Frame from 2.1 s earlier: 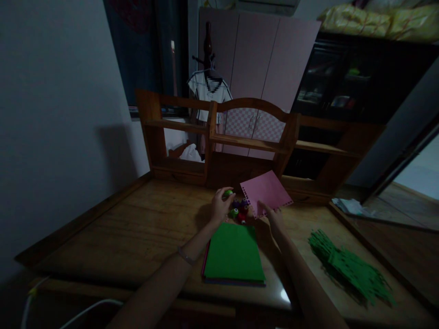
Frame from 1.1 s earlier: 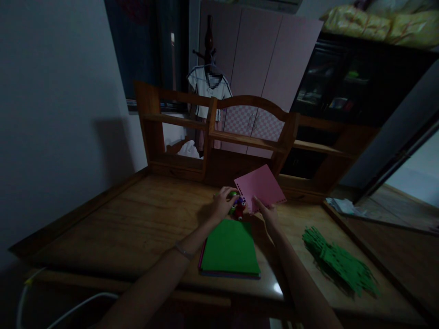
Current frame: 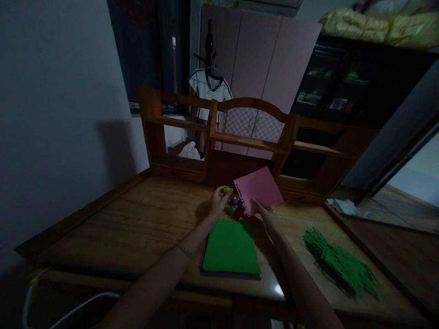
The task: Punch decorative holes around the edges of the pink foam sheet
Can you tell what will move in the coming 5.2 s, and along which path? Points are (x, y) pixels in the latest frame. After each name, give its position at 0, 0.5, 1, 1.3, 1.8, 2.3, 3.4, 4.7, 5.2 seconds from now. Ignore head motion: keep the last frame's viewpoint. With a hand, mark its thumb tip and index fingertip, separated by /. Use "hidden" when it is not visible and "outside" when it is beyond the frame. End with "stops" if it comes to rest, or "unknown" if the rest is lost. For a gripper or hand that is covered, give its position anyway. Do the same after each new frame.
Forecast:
pink foam sheet: (259, 190) (258, 190) (267, 189) (269, 189) (260, 190) (257, 190) (256, 190) (252, 192) (252, 192)
left hand: (232, 190)/(228, 187) (229, 188)/(229, 189) (231, 190)/(232, 200) (230, 191)/(233, 202) (233, 191)/(233, 190) stops
right hand: (255, 201)/(254, 204) (255, 201)/(254, 203) (262, 198)/(263, 205) (264, 198)/(264, 204) (257, 201)/(257, 202) (256, 202)/(255, 201) (255, 202)/(254, 199) (253, 204)/(252, 197) (252, 204)/(252, 199)

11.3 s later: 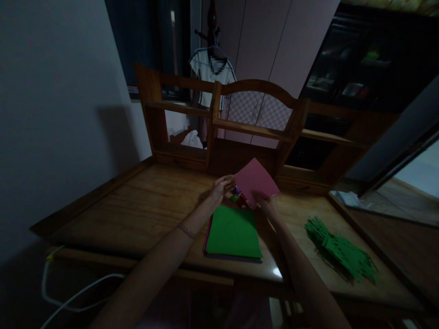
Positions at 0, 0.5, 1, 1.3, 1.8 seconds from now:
left hand: (233, 179)/(234, 176) (234, 181)/(234, 177) (233, 177)/(232, 174) (227, 176)/(226, 172) (224, 175)/(226, 175)

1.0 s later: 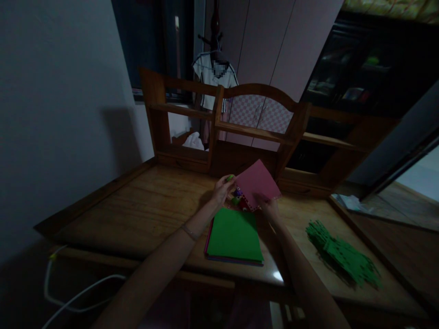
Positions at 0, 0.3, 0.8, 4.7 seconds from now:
pink foam sheet: (257, 184) (258, 184) (258, 183) (259, 195)
left hand: (235, 179)/(233, 176) (229, 178)/(228, 174) (226, 177)/(227, 176) (254, 206)/(247, 212)

